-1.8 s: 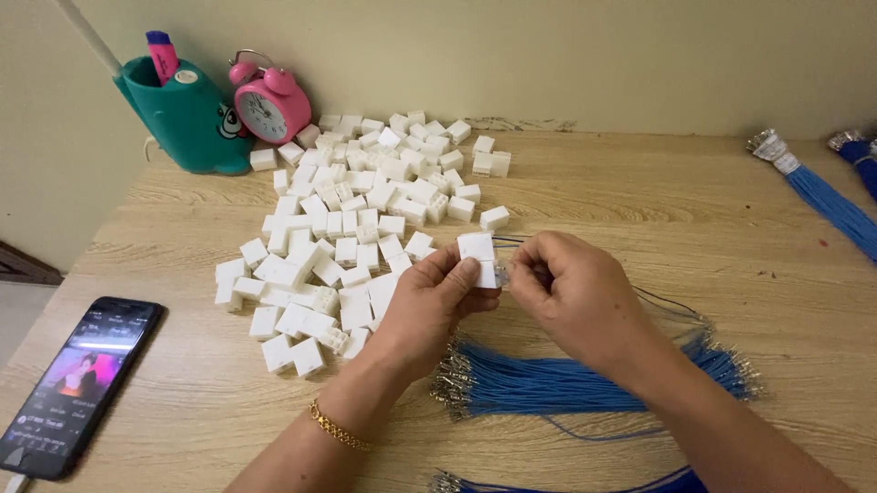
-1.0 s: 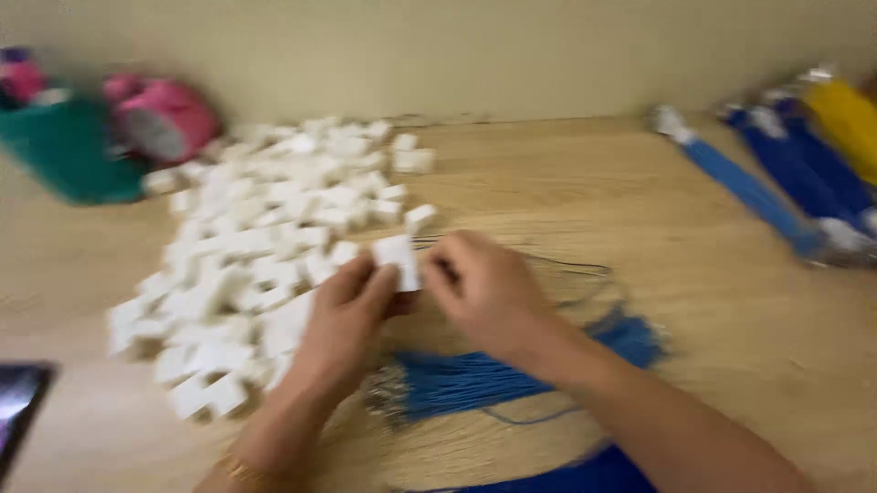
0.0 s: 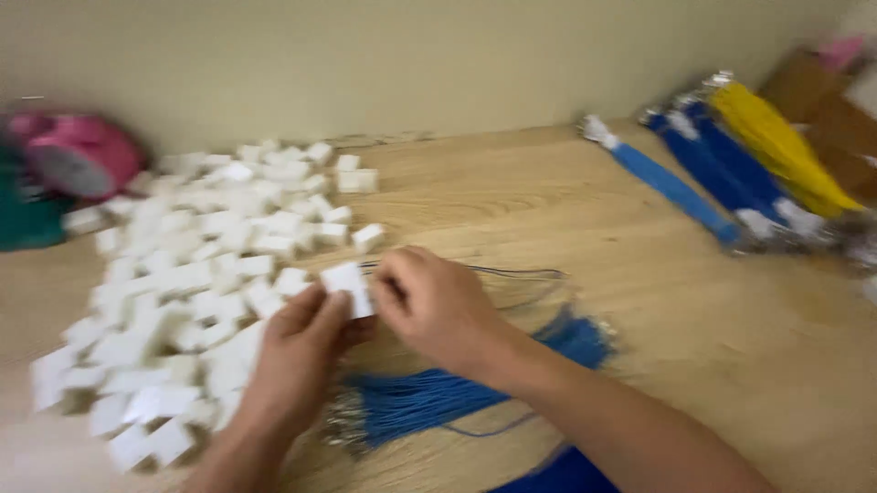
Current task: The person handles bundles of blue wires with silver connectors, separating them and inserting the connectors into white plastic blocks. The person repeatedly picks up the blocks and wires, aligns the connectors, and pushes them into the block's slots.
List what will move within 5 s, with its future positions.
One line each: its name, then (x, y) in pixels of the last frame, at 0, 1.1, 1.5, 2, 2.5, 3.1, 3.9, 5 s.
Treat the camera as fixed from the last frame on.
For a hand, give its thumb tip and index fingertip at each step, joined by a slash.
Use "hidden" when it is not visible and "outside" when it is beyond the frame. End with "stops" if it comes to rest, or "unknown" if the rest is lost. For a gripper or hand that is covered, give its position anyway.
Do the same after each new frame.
left hand: (349, 296)/(366, 292) (345, 287)/(357, 276) (347, 284)/(359, 274) (346, 285)/(360, 276) (347, 284)/(363, 278) (349, 287)/(363, 274) (335, 283)/(348, 270) (341, 285)/(361, 277)
right hand: (379, 287)/(387, 294) (380, 288)/(381, 292) (383, 288)/(384, 297) (381, 285)/(383, 296) (382, 289)/(386, 297) (381, 290)/(383, 300) (375, 289)/(374, 290) (378, 269)/(377, 249)

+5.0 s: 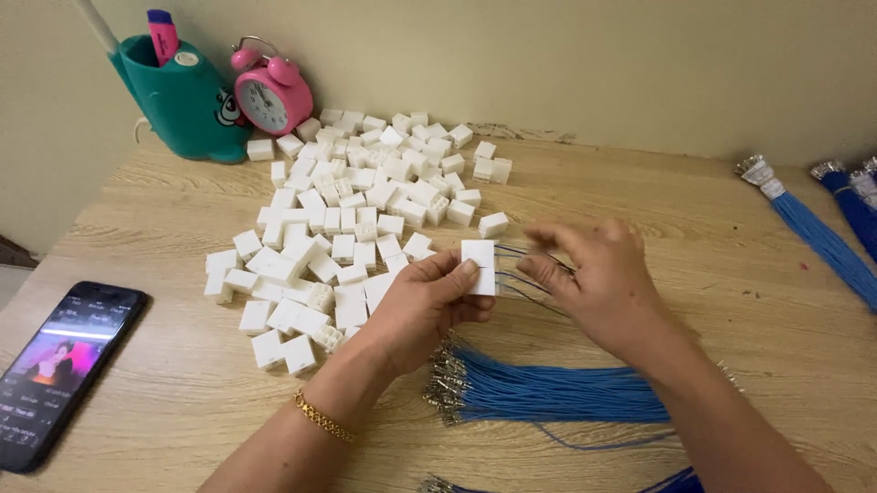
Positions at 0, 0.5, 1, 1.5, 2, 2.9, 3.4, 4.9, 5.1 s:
left hand: (475, 261)/(487, 260) (464, 258)/(479, 262) (463, 257)/(473, 257) (467, 261)/(472, 279) (467, 263)/(474, 275) (438, 234)/(487, 269) (450, 243)/(487, 267) (465, 268)/(479, 270) (459, 263)/(470, 276)
right hand: (526, 255)/(524, 237) (542, 259)/(535, 271) (553, 265)/(548, 286) (607, 269)/(622, 304) (616, 254)/(635, 294) (618, 252)/(632, 286) (620, 252)/(630, 285) (618, 259)/(618, 283) (647, 293)/(651, 305)

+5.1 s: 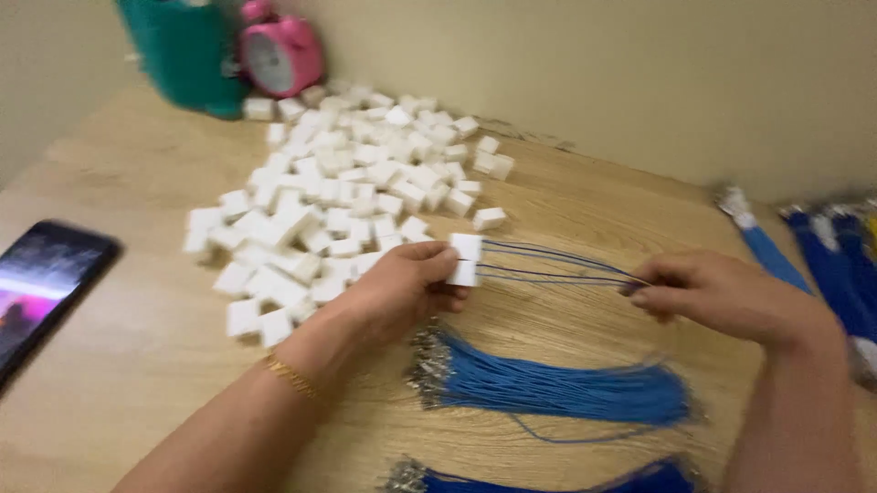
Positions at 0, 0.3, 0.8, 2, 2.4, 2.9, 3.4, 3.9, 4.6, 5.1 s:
white block with blue and yellow wires: (466, 248) (459, 249) (462, 252) (523, 247) (550, 202) stops
white plastic block: (489, 218) (489, 218) (489, 218) (489, 218) (489, 218) (489, 218) (489, 218) (482, 234) (467, 267) (451, 262)
left hand: (457, 251)/(466, 266) (454, 256)/(459, 259) (456, 258)/(465, 273) (463, 276)/(462, 261) (466, 283)/(463, 272) (458, 273)/(464, 264) (458, 253)/(468, 229) (496, 224)/(494, 216) (488, 286)/(498, 256) (470, 279)/(477, 242)
right hand: (634, 301)/(635, 314) (627, 311)/(622, 318) (648, 274)/(644, 281) (581, 245)/(575, 253) (582, 208)/(583, 205) (511, 326)/(510, 325) (467, 440)/(473, 422) outside/(465, 486) (444, 491)/(462, 491) outside

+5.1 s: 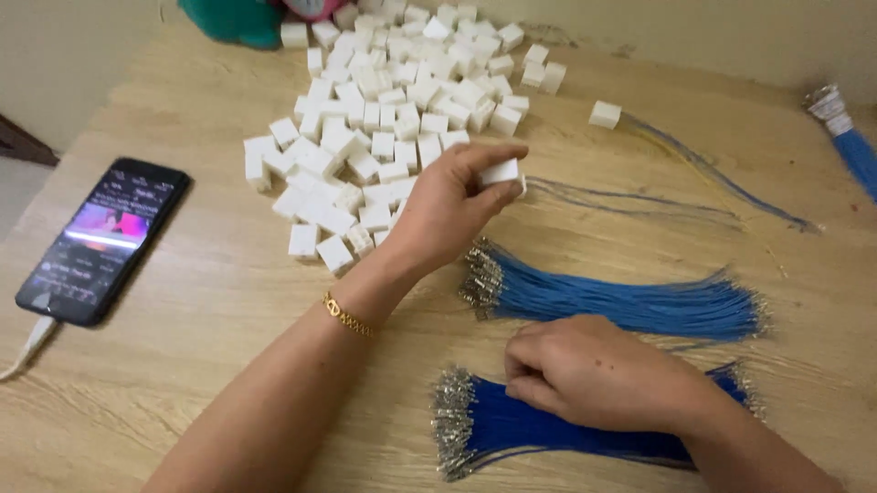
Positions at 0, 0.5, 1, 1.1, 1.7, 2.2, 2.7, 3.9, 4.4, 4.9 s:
white plastic block: (500, 173) (519, 175) (516, 171) (515, 171) (525, 179) (530, 188) (535, 193) (570, 282) stops
light blue wire with silver connectors: hidden hidden hidden hidden (649, 264) (683, 233) (696, 225) (710, 230) (841, 228) (785, 229)
left hand: (520, 187)/(527, 150) (523, 190)/(531, 157) (501, 175)/(517, 153) (498, 172)/(516, 153) (521, 193)/(522, 158) (527, 214)/(530, 170) (528, 194)/(526, 178) (568, 280)/(585, 257) (567, 285)/(581, 272) (569, 281)/(584, 262)
right hand: (515, 387)/(531, 393) (520, 384)/(514, 382) (530, 257)/(533, 250) (523, 259)/(525, 255) (563, 234)/(552, 235) (613, 193)/(600, 194) (639, 164)/(616, 186) (657, 155)/(631, 176) outside outside

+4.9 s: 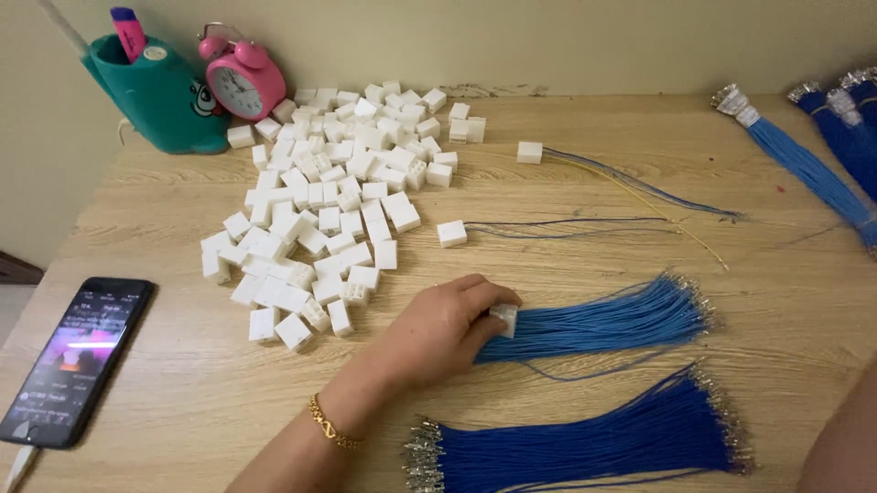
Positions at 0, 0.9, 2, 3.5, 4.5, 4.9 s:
white plastic block: (503, 320) (434, 236) (429, 228) (440, 235) stops
light blue wire with silver connectors: (702, 228) (597, 252) (594, 235) (607, 254) stops
left hand: (504, 319)/(516, 298) (426, 233)/(437, 222) (419, 226)/(428, 211) stops
right hand: (803, 169)/(797, 171) (491, 247)/(496, 244) (508, 198)/(499, 192) (482, 230)/(478, 228) (479, 229)/(477, 232) (476, 232)/(469, 235)

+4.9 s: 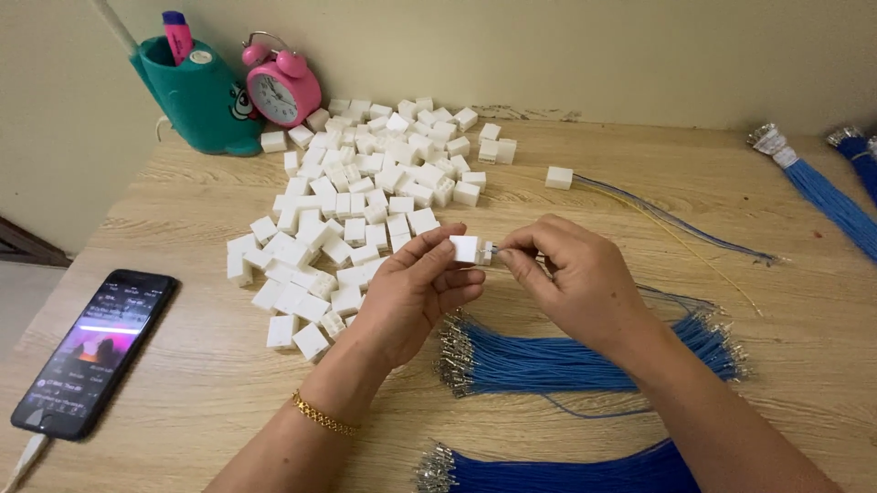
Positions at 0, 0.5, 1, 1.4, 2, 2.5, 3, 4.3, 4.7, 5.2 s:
light blue wire with silver connectors: (650, 288) (648, 282) (650, 281) (645, 282) (646, 275) (638, 278) (635, 285) hidden (579, 268) (594, 266)
right hand: (510, 253)/(503, 256) (515, 249)/(514, 256) (511, 249)/(513, 258) (508, 252)/(508, 262) (508, 254)/(510, 261) (507, 253)/(509, 259) (501, 256)/(503, 265) (510, 313)/(519, 304) (497, 464)/(506, 457) (536, 423)/(520, 420)

